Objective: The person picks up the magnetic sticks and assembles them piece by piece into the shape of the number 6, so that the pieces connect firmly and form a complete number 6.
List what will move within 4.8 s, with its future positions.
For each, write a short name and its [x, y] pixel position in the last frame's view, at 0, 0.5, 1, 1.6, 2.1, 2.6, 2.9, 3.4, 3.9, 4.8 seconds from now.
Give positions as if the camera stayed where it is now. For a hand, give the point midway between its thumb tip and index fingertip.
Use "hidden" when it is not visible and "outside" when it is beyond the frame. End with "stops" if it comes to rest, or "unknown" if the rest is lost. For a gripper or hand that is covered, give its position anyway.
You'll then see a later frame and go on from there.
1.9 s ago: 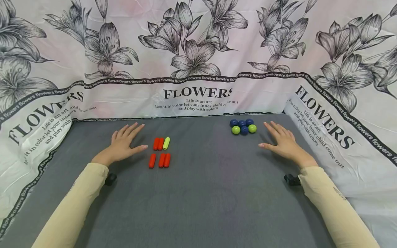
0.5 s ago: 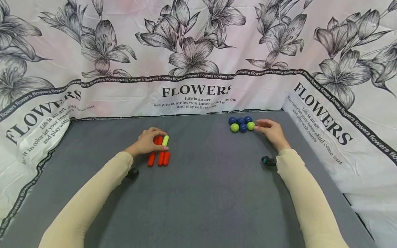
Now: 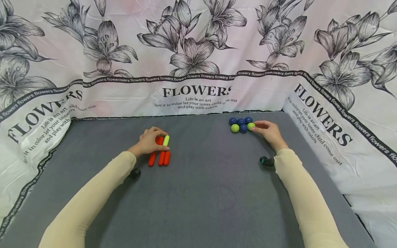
lime green magnetic stick: [166, 141] [173, 135] [178, 132] [183, 132] [189, 129] [201, 129] [206, 133] [212, 142] [217, 148] [218, 150]
green magnetic ball: [251, 126] [251, 126] [251, 127] [252, 126] [256, 125] [251, 124] [246, 127] [236, 140] [230, 148] [230, 149]
left hand: [172, 141] [179, 135] [184, 133] [190, 132] [193, 132] [205, 131] [209, 135] [215, 143] [220, 149] [222, 151]
right hand: [255, 125] [254, 126] [255, 126] [255, 125] [259, 124] [254, 123] [248, 126] [238, 138] [231, 146] [230, 149]

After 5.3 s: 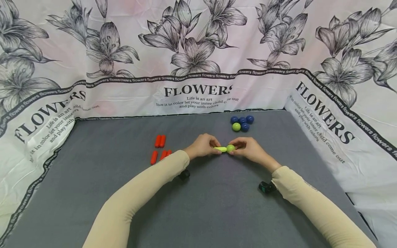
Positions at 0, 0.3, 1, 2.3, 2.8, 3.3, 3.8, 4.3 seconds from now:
green magnetic ball: [236, 127] [236, 127] [237, 127] [235, 129] [229, 134] [217, 139] [209, 144] [206, 150]
left hand: [223, 149] [227, 138] [240, 127] [238, 129] [232, 133] [223, 139] [214, 145] [210, 150]

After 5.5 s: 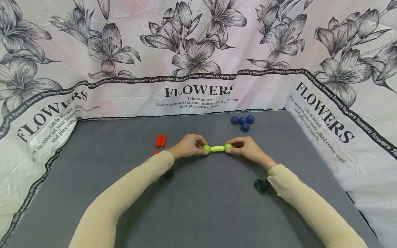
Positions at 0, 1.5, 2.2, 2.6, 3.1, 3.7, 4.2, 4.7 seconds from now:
red magnetic stick: [159, 141] [159, 141] [159, 141] [159, 141] [159, 140] [155, 139] [156, 138] [178, 145]
left hand: [211, 150] [206, 143] [163, 132] [162, 139] [164, 140] [160, 140] [161, 134] [183, 142]

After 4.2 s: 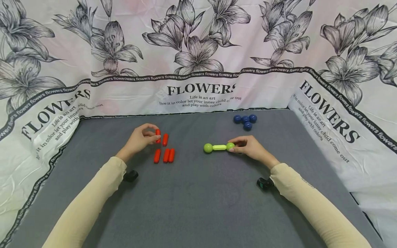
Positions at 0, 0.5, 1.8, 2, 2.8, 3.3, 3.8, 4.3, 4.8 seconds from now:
red magnetic stick: [158, 136] [180, 144] [208, 160] stops
left hand: [164, 133] [186, 140] [211, 158] stops
right hand: [232, 146] [232, 146] [232, 146] [232, 146] [231, 146] [232, 146] [232, 146] [243, 132] [253, 124]

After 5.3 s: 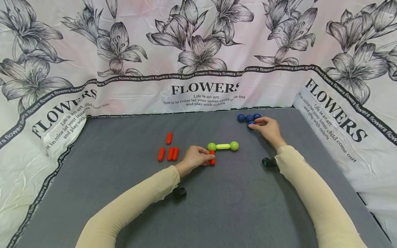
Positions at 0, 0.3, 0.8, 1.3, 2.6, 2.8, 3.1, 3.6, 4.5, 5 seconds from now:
blue magnetic ball: [251, 125] [252, 125] [251, 124] [248, 126] [214, 171] [213, 173] [212, 172] [212, 169] stops
right hand: [255, 123] [255, 124] [255, 125] [252, 126] [218, 171] [216, 173] [216, 172] [216, 170] stops

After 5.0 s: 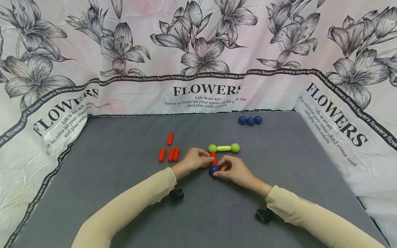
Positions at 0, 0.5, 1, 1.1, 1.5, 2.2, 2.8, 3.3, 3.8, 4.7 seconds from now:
red magnetic stick: [171, 139] [171, 139] [171, 139] [170, 139] [171, 139] [171, 138] [172, 136] [181, 136] [200, 152] [209, 183]
left hand: [216, 158] [194, 141] [175, 133] [175, 135] [176, 136] [176, 136] [177, 133] [186, 133] [206, 148] [214, 180]

